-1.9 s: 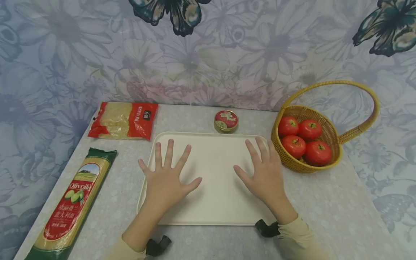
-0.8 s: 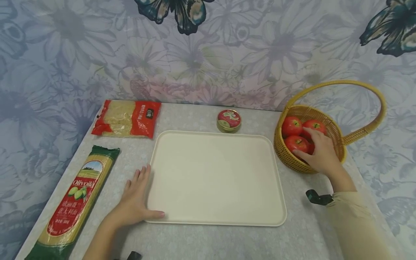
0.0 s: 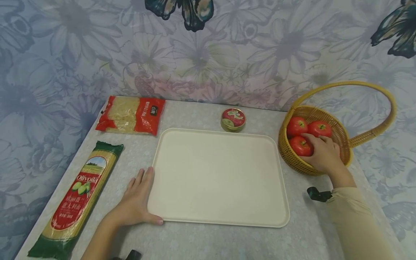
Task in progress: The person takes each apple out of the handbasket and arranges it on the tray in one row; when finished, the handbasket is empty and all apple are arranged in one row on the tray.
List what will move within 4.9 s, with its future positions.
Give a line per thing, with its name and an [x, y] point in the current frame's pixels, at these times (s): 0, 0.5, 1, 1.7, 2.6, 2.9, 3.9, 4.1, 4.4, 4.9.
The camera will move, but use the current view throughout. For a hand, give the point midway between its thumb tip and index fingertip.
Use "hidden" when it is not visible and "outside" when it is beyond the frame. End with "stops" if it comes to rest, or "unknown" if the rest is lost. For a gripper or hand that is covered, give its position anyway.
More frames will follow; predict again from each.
red apple: [301, 147] [301, 146] [309, 140] [268, 138] [190, 153] [175, 156] [166, 155] stops
right hand: [292, 145] [293, 146] [299, 138] [258, 138] [181, 153] [166, 156] [155, 155] [154, 155] [157, 154] [190, 147]

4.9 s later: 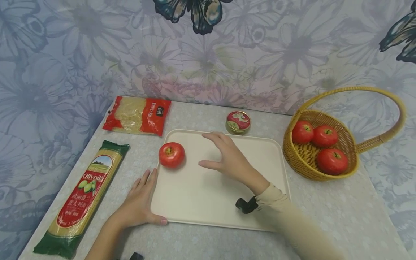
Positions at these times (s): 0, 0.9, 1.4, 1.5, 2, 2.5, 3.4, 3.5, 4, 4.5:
red apple: [332, 161] [332, 161] [332, 161] [332, 161] [330, 160] [330, 159] [333, 156] [334, 154] [316, 147] [263, 149]
right hand: [196, 148] [304, 146] [321, 150] [321, 151] [320, 155] [319, 157] [321, 152] [322, 150] [303, 144] [252, 148]

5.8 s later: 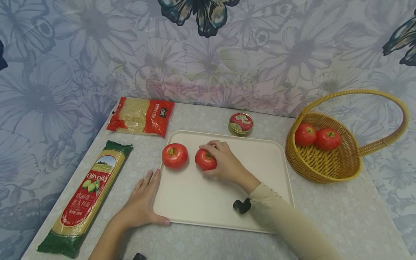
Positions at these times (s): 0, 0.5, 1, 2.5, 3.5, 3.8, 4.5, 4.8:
right hand: [196, 160] [194, 159] [193, 159] [208, 150] [304, 129] [307, 124] [301, 125] [298, 130]

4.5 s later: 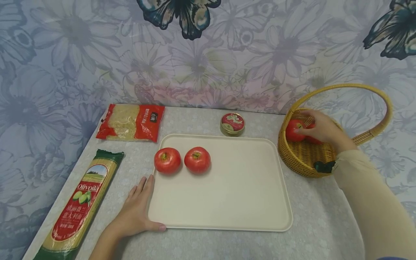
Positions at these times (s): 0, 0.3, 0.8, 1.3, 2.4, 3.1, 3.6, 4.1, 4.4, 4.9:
red apple: [296, 131] [296, 131] [296, 130] [295, 133] [295, 139] [302, 140] [307, 138] [283, 139] [262, 146] [238, 157]
right hand: [291, 122] [288, 127] [287, 129] [286, 133] [286, 141] [293, 140] [296, 137] [274, 138] [254, 146] [230, 156]

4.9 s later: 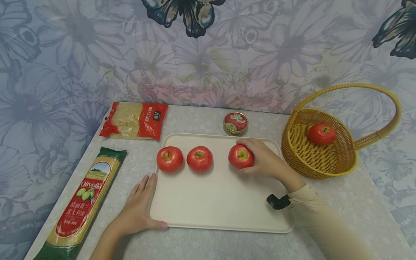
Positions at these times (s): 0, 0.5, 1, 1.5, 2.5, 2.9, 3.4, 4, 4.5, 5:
red apple: [241, 157] [235, 160] stops
right hand: [232, 156] [226, 160] [225, 162] [225, 163] [246, 147] [278, 129] [302, 121] [311, 123] [313, 128] [313, 132]

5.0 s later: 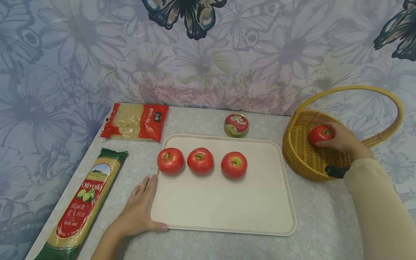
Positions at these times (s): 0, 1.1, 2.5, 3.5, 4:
red apple: [321, 136] [320, 136] [285, 155] [269, 168] [268, 167]
right hand: [314, 134] [310, 135] [273, 154] [258, 165] [258, 164]

